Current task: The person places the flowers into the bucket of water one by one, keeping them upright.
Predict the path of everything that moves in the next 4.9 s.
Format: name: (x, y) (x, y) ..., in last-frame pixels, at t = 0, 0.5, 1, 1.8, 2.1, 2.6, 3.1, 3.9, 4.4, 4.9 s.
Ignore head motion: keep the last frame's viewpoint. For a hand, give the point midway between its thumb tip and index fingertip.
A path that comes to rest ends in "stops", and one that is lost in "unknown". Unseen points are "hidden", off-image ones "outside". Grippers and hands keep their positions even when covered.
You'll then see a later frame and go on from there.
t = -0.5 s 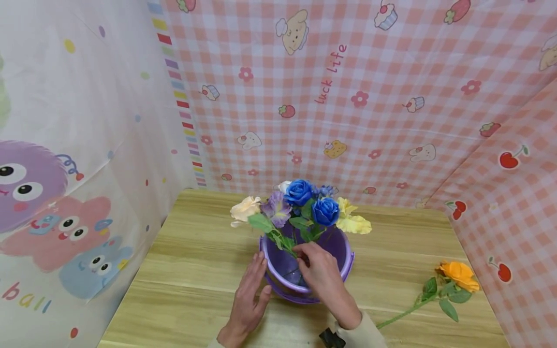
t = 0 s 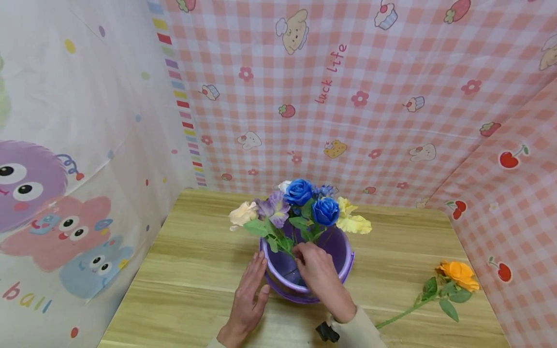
pale peach rose: (265, 230) (270, 242) stops
orange rose: (438, 294) (438, 294) (438, 294) (438, 294) (438, 294) (438, 294) (439, 293) (430, 284) (432, 268) (437, 255)
right hand: (293, 253) (294, 250) (319, 249) (385, 256) (404, 264) (419, 284) (418, 290) (411, 291) (410, 278) (414, 264)

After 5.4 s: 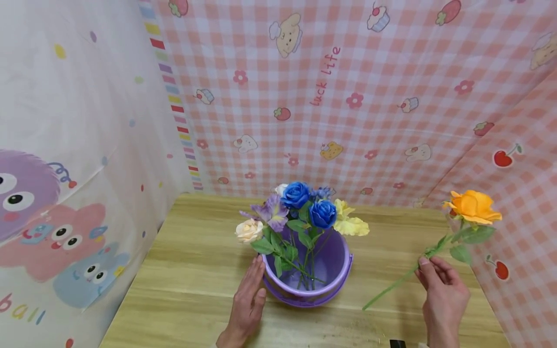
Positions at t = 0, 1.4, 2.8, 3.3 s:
orange rose: (442, 246) (381, 226) (313, 229) (296, 232)
right hand: (416, 251) (357, 236) (310, 241) (299, 242)

